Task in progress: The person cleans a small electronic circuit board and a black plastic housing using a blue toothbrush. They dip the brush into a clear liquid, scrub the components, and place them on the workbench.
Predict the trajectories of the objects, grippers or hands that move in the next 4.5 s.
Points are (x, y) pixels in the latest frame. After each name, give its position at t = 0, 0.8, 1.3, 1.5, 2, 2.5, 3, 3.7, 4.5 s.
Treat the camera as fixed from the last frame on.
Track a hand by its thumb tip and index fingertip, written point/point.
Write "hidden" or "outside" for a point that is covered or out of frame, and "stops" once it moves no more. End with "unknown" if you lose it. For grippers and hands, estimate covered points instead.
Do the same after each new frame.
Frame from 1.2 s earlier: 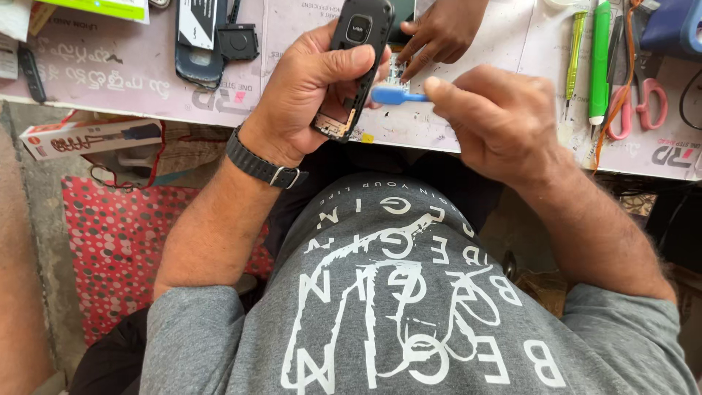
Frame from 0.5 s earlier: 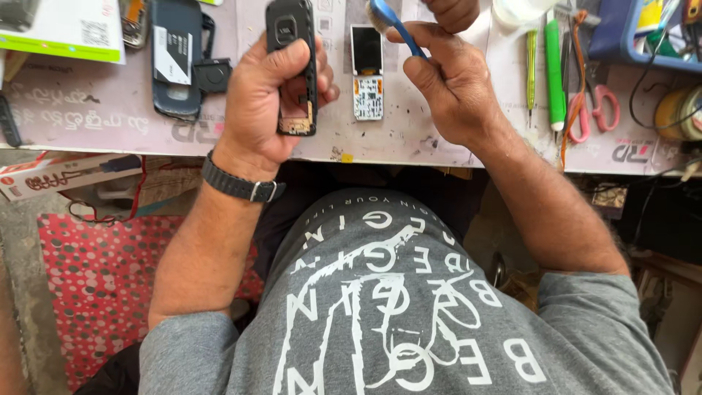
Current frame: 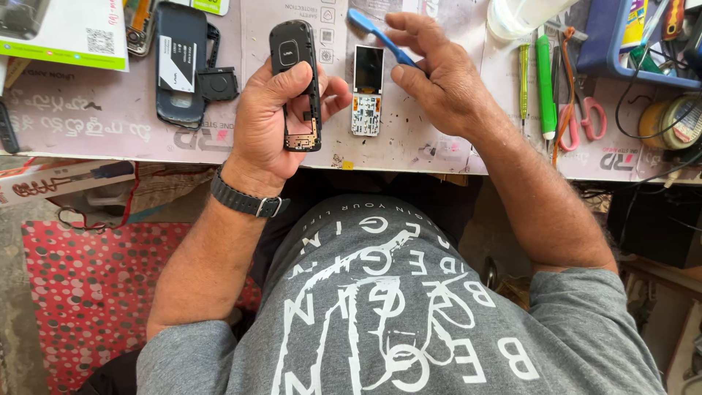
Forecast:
black plastic phone housing: (296, 86) (297, 85) (314, 91) (312, 96) (369, 108) (427, 88) (412, 100) (432, 93) (301, 93)
blue toothbrush: (397, 53) (480, 99) stops
left hand: (300, 65)/(312, 71) (318, 79)/(282, 32) (327, 79)/(299, 41) (322, 79)/(298, 45) (369, 108)/(367, 90) (233, 87)/(211, 72) (329, 108)/(317, 84) (358, 112)/(346, 60) (300, 90)/(317, 95)
right hand: (400, 71)/(398, 18) (420, 111)/(414, 104) (496, 67)/(442, 8) (444, 182)/(415, 116) (383, 129)/(379, 103) (423, 104)/(438, 89) (404, 115)/(431, 60) (406, 95)/(427, 52) (374, 117)/(407, 66)

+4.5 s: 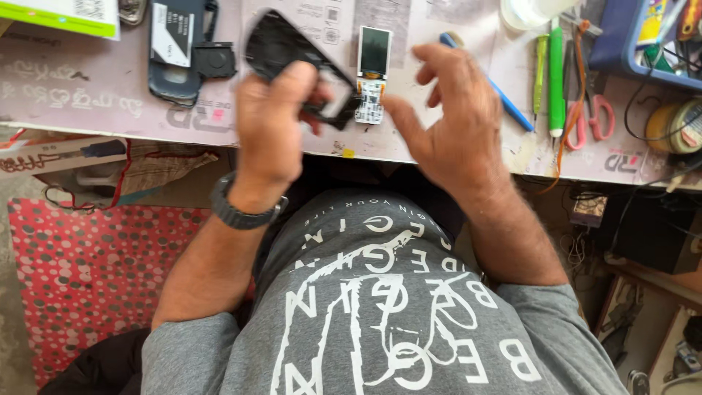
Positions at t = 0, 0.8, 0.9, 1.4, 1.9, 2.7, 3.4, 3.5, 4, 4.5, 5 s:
black plastic phone housing: (303, 70) (304, 81) (307, 80) (311, 80) (315, 81) (313, 82) (314, 84) (318, 83) (340, 92) (368, 116) (356, 105)
phone circuit board with screen: (372, 76) (385, 75) (385, 75) (384, 75) (390, 78) (393, 76) (392, 80) (399, 75) (465, 89) (420, 89) (382, 97)
left hand: (302, 66)/(319, 74) (299, 70)/(323, 44) (300, 70)/(325, 47) (313, 73)/(330, 49) (313, 69)/(334, 47) (304, 67)/(335, 49) (271, 50)/(339, 51) (277, 49)/(340, 49) (318, 59)/(366, 55) (345, 81)/(389, 86) (330, 68)/(382, 71)
right hand: (377, 100)/(414, 49) (373, 96)/(406, 39) (374, 96)/(402, 41) (372, 88)/(404, 41) (380, 92)/(396, 56) (382, 92)/(400, 57) (392, 76)/(397, 59) (397, 69)/(400, 54) (470, 90)/(454, 76) (427, 90)/(423, 77) (387, 95)/(398, 77)

